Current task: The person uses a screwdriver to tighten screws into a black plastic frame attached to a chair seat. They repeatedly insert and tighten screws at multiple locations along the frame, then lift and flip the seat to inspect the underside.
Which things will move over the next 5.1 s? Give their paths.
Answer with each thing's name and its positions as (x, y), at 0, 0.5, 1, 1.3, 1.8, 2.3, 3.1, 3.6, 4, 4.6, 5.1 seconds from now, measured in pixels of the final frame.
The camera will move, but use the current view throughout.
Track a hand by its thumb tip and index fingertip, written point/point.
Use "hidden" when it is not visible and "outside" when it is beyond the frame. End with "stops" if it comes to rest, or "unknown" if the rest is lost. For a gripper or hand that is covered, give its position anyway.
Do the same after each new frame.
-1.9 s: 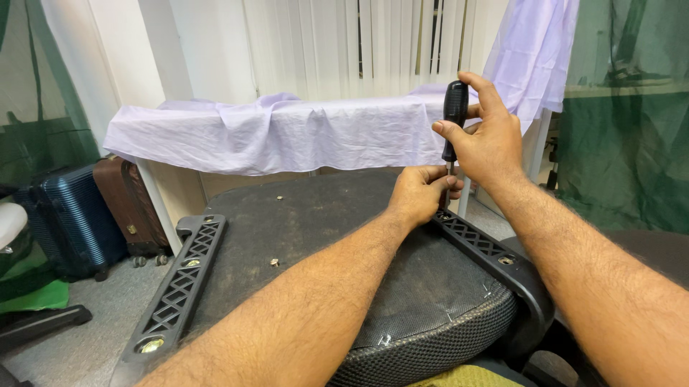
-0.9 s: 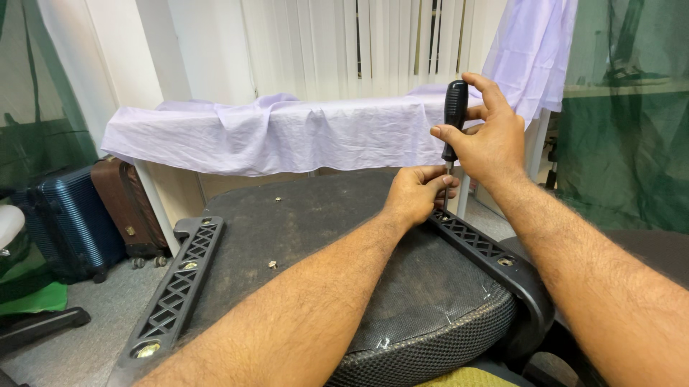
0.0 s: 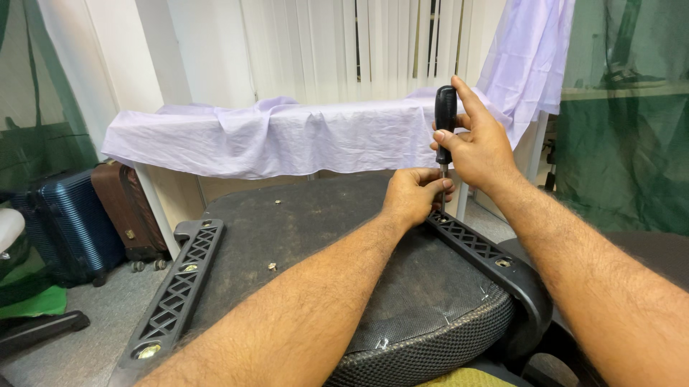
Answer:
right hand: (439, 132)/(457, 76) (433, 144)/(453, 126) (437, 137)/(444, 105) (433, 146)/(449, 132) (447, 139)/(437, 133) (435, 146)/(441, 118) (446, 140)/(449, 117) (442, 145)/(446, 120) (434, 155)/(453, 126) (437, 149)/(441, 129) (438, 150)/(440, 139)

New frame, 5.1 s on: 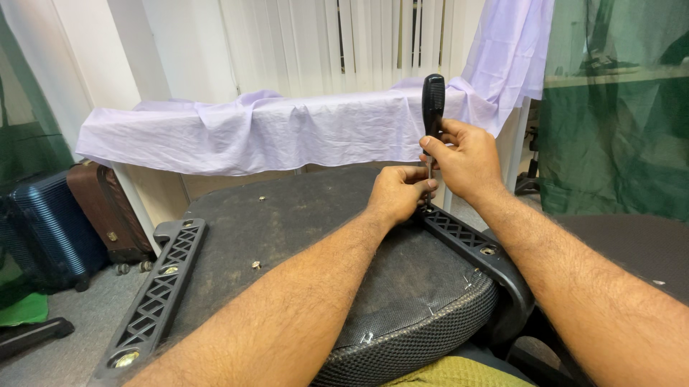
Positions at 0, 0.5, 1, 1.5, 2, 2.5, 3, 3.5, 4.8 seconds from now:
right hand: (424, 139)/(425, 129) (421, 144)/(433, 123) (419, 143)/(438, 122) (425, 141)/(439, 123) (422, 142)/(442, 125) (437, 131)/(439, 113) (426, 141)/(439, 127) (427, 141)/(443, 122) (417, 150)/(437, 127)

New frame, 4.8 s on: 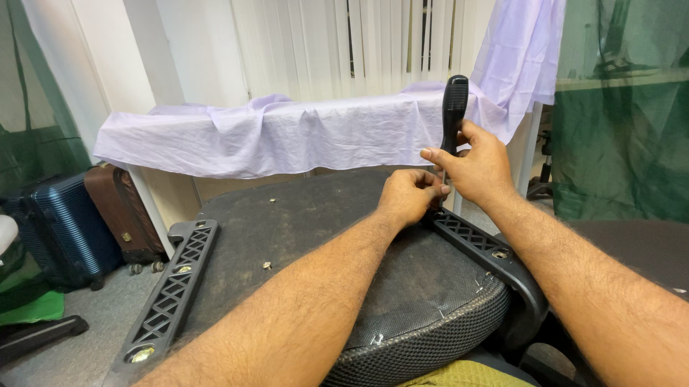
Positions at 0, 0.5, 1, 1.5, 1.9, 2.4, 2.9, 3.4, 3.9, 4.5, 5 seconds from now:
left hand: (448, 189)/(441, 192) (444, 189)/(441, 187) (445, 188)/(448, 183) (448, 187)/(450, 180) (446, 184)/(446, 176) (448, 187)/(442, 185) (445, 186)/(450, 180) (445, 186)/(448, 183) (447, 186)/(446, 181) stops
right hand: (426, 153)/(445, 131) (432, 144)/(452, 114) (431, 143)/(458, 105) (439, 137)/(455, 101) (438, 140)/(457, 104) (434, 142)/(462, 111) (446, 137)/(451, 116) (446, 135)/(451, 109) (441, 135)/(448, 120) (440, 140)/(445, 118) (439, 143)/(451, 113)

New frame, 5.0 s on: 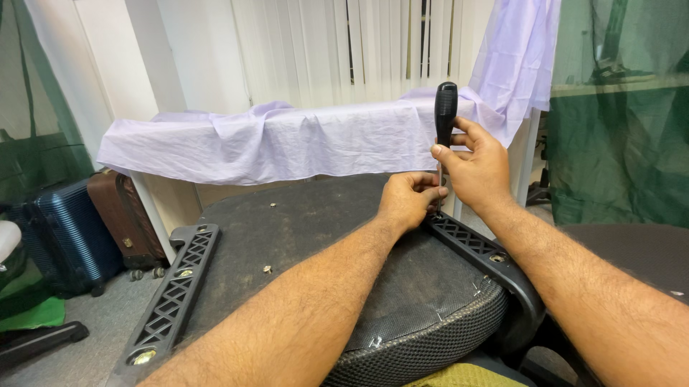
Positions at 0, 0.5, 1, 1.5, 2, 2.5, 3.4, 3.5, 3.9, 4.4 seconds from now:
right hand: (438, 148)/(451, 119) (433, 151)/(450, 126) (440, 144)/(445, 126) (433, 154)/(449, 121) (425, 154)/(452, 115) (438, 149)/(454, 113) (438, 137)/(466, 90) (437, 130)/(474, 80) (437, 103)/(444, 74) (426, 120)/(447, 75)

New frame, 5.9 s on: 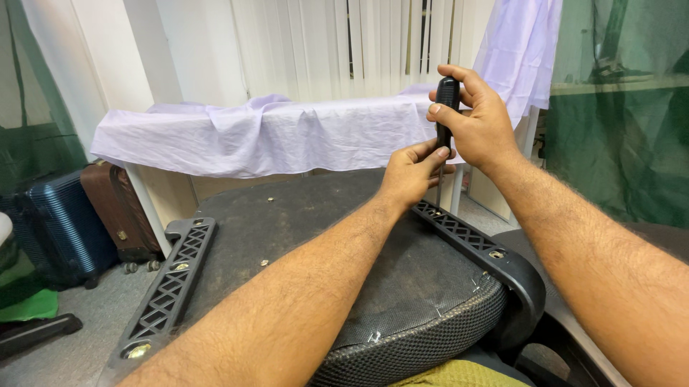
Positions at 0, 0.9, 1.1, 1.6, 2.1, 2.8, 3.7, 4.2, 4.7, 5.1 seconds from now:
right hand: (434, 110)/(442, 69) (431, 112)/(442, 69) (427, 119)/(441, 70) (437, 113)/(443, 71) (430, 116)/(444, 70) (427, 117)/(447, 70) (433, 116)/(450, 65) (429, 114)/(456, 61) (437, 108)/(444, 73) (428, 114)/(450, 65)

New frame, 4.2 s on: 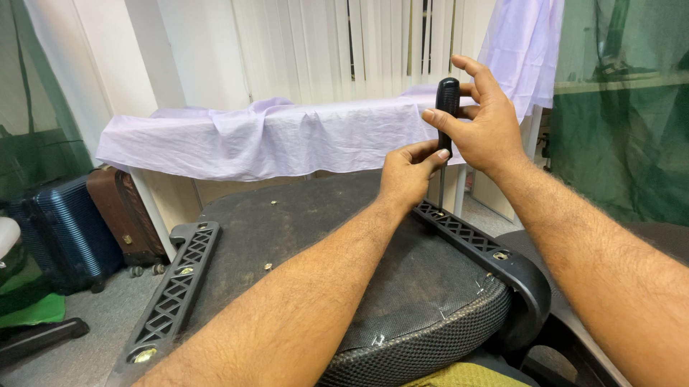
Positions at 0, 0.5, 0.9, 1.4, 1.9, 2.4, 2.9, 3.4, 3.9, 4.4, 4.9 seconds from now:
right hand: (429, 114)/(456, 60) (437, 107)/(444, 72) (428, 114)/(450, 65) (439, 104)/(446, 71) (443, 104)/(446, 71) (434, 113)/(445, 73) (435, 109)/(452, 67) (445, 105)/(449, 71) (441, 108)/(448, 70) (433, 116)/(451, 67) (429, 117)/(452, 71)

